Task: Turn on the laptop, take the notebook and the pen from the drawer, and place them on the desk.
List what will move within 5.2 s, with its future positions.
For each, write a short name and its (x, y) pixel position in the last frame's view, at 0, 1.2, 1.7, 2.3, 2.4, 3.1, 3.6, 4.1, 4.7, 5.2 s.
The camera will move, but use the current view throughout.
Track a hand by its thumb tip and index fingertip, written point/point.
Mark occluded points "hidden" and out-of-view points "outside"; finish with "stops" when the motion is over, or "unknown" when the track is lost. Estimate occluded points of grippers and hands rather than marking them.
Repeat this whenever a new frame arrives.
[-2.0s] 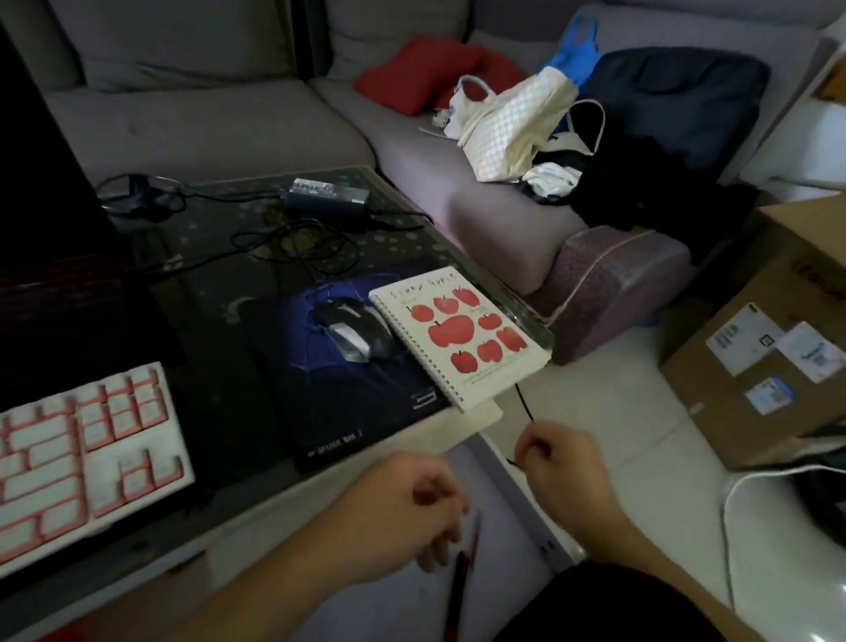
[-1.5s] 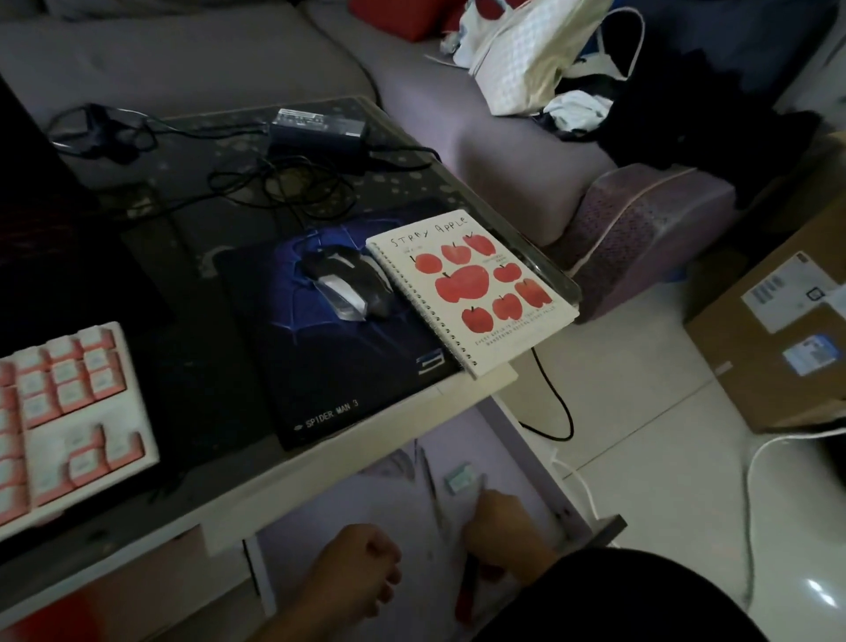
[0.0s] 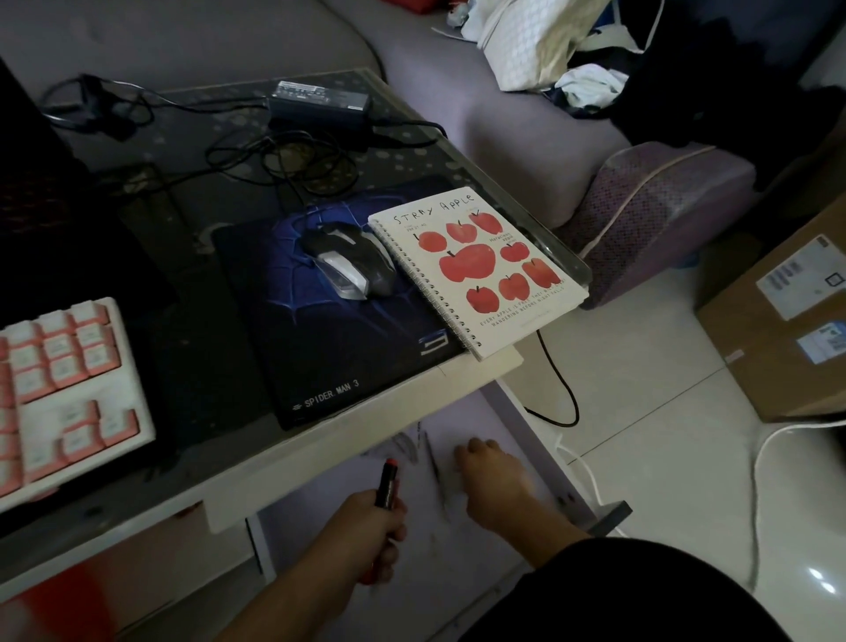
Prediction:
black marker with red cap: (381, 510) (457, 413) (446, 204) (485, 247) stops
slim pink pen: (394, 495) (480, 404) (454, 323) (430, 248) stops
clear grey pen: (435, 470) (584, 418) (541, 329) (501, 246) (503, 249) hidden hidden hidden hidden hidden
white eraser with teal sleeve: (461, 458) (607, 501) (529, 366) (467, 259) stops
clear plastic protractor: (402, 446) (402, 446) (402, 446) (402, 446) (402, 446) (402, 446) (402, 446) (409, 474) (392, 507) (398, 485)
clear plastic set square: hidden hidden hidden hidden hidden hidden hidden (436, 542) (420, 539) (457, 489)
left hand: (395, 517)/(404, 518) (508, 439)/(503, 440) (501, 200)/(518, 225) (482, 329)/(504, 301) (495, 370)/(528, 360) (374, 508)/(372, 463) (394, 515)/(392, 484) (416, 500)/(404, 476) (382, 488)/(385, 499) (394, 469)/(398, 474)
right hand: (475, 488)/(462, 464) (599, 470)/(576, 465) (478, 231)/(474, 245) (545, 259)/(507, 227) (547, 271)/(511, 238) (444, 469)/(423, 442) (426, 500)/(404, 477) (432, 485)/(427, 470) (446, 558)/(431, 538) (455, 498)/(460, 487)

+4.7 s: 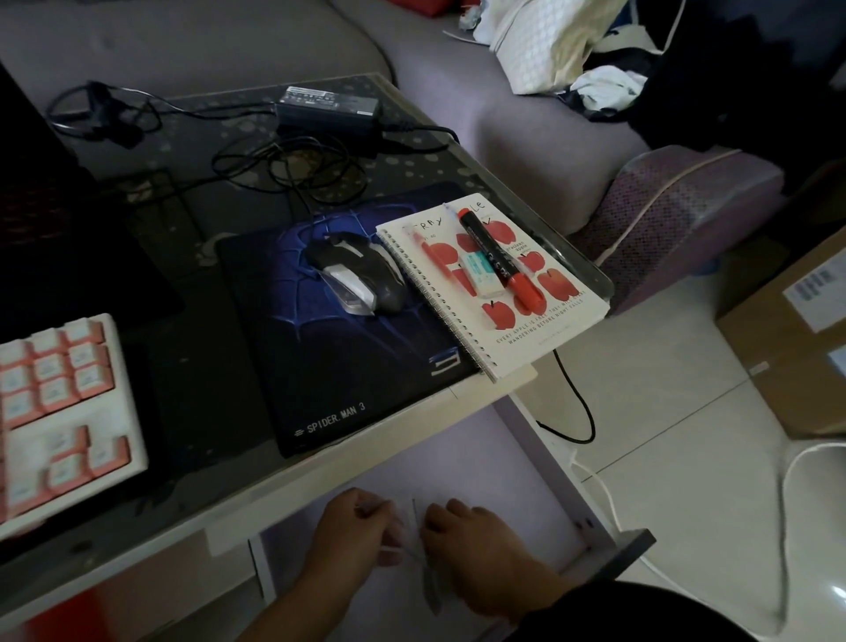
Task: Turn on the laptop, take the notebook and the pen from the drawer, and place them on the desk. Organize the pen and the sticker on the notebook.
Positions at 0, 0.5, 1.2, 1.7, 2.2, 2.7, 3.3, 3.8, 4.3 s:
clear plastic protractor: (399, 532) (406, 506) (443, 253) stops
clear plastic set square: (428, 563) (468, 512) (587, 239) (529, 256) hidden hidden hidden hidden hidden
table drawer with dark front: (443, 536) (443, 536) (443, 536) (443, 536) (429, 507) (375, 484) hidden hidden hidden
left hand: (389, 508)/(392, 520) (402, 489)/(406, 494) (511, 402)/(529, 384) (464, 506)/(470, 510) (455, 582)/(453, 567) (402, 515)/(396, 461) (420, 496)/(422, 505) unknown
right hand: (455, 584)/(440, 561) (465, 521)/(470, 510) (576, 257)/(578, 215) (573, 297)/(564, 286) (568, 500)/(620, 523) (473, 448)/(483, 416) (466, 493)/(444, 507) unknown

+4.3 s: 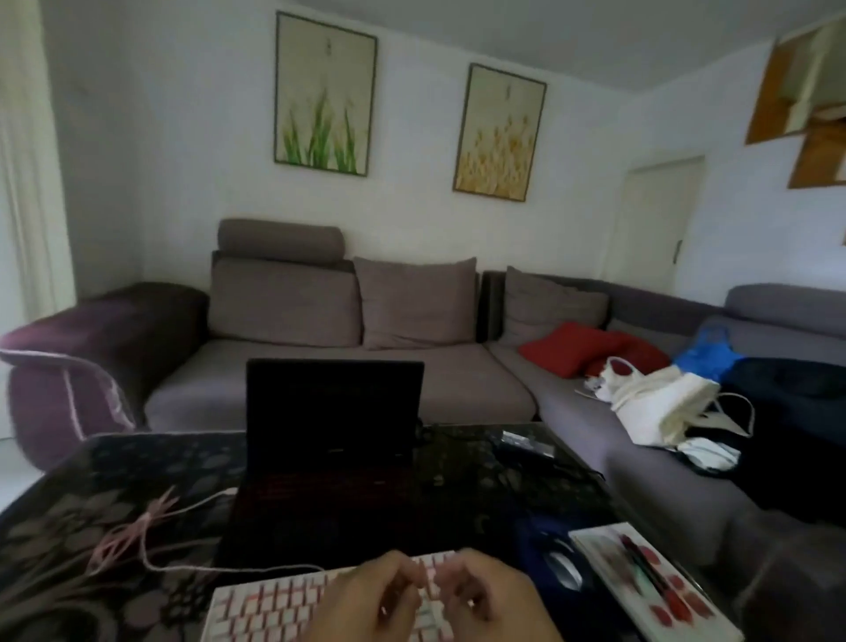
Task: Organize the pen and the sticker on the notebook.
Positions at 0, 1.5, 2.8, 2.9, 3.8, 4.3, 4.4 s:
spiral notebook with red apples: (652, 585) (652, 585) (668, 577) (661, 559) (273, 561) outside outside
black marker with red cap: (654, 577) (655, 567) (690, 557) (682, 534) (292, 508) (106, 564) (88, 595)
slim pink pen: hidden hidden (645, 539) (641, 525) (224, 532) (54, 589) (32, 640)
white eraser with teal sleeve: (638, 582) (640, 584) hidden hidden (272, 550) (86, 623) outside
clear plastic protractor: (618, 567) (618, 567) (647, 546) (641, 527) (275, 497) (114, 547) (116, 554)
clear plastic set square: hidden hidden hidden hidden (263, 489) (221, 520) (212, 527)
left hand: (422, 581)/(428, 581) (646, 601)/(650, 604) (671, 572)/(667, 551) (663, 555)/(660, 534) (245, 557)/(259, 539) (67, 614)/(77, 604) outside
right hand: (448, 587)/(432, 600) (658, 585)/(661, 571) (655, 558)/(660, 572) (650, 538)/(649, 542) (258, 515)/(252, 510) (77, 582)/(73, 599) (49, 629)/(44, 639)

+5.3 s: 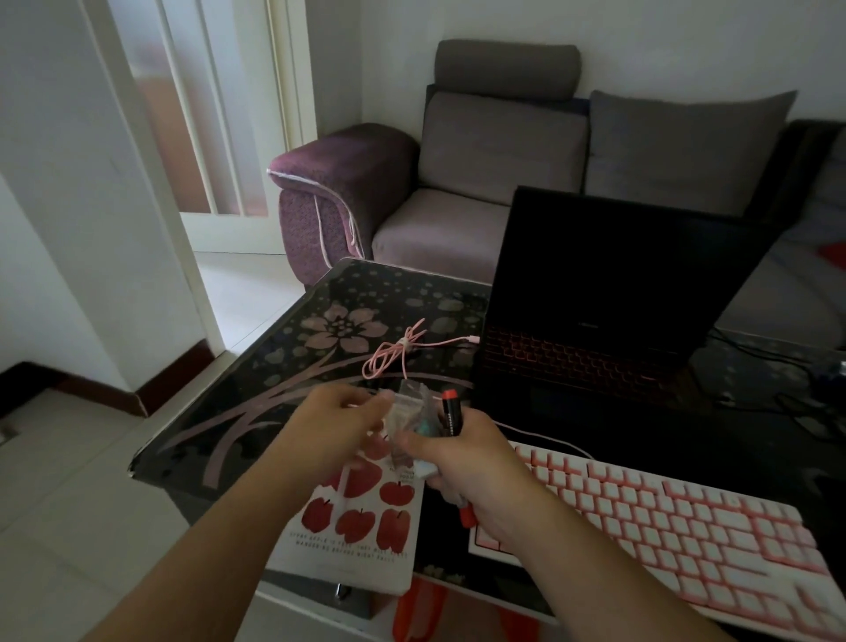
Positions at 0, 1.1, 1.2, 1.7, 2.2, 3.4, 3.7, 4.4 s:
black marker with red cap: (457, 443) (459, 442) (458, 442) (447, 445) (453, 450) (430, 400) (396, 368) (398, 374)
clear grey pen: hidden (435, 423) (434, 421) (422, 426) (437, 444) hidden hidden (382, 394)
white eraser with teal sleeve: (426, 447) (429, 458) (429, 455) (415, 460) (417, 442) (378, 415) (360, 383) (337, 371)
clear plastic protractor: (403, 417) (325, 356) (320, 359) (291, 386) (311, 376) (298, 382) stops
clear plastic set square: (418, 404) (330, 365) (328, 366) (314, 374) (320, 368) stops
left hand: (389, 395)/(388, 403) (313, 356)/(316, 348) (307, 354)/(305, 345) (276, 381)/(271, 377) (321, 396)/(322, 399) (375, 408)/(379, 397) (350, 380)/(356, 370) (327, 374)/(332, 355)
right hand: (391, 433)/(402, 420) (399, 429)/(411, 431) (399, 428)/(410, 429) (386, 432)/(396, 441) (407, 430)/(403, 422) (423, 416)/(423, 426) (387, 392)/(387, 385) (414, 386)/(398, 368)

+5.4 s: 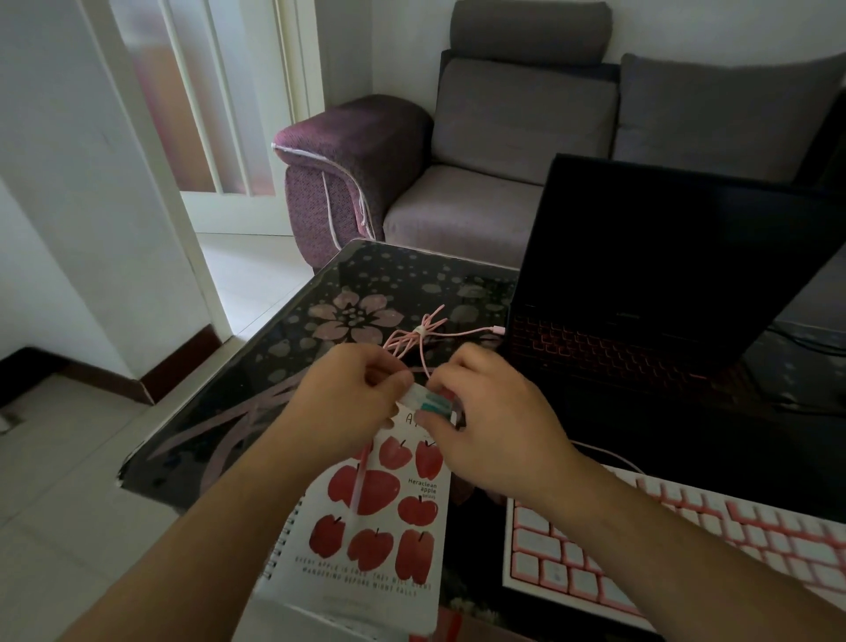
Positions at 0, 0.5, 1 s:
slim pink pen: (361, 477) (379, 452) (370, 464)
white eraser with teal sleeve: (431, 402) (396, 483) (382, 473)
left hand: (405, 369)/(410, 370) (361, 463)/(347, 456) (371, 461)/(349, 471)
right hand: (415, 412)/(427, 394) (383, 469)/(414, 498) (391, 456)/(404, 470)

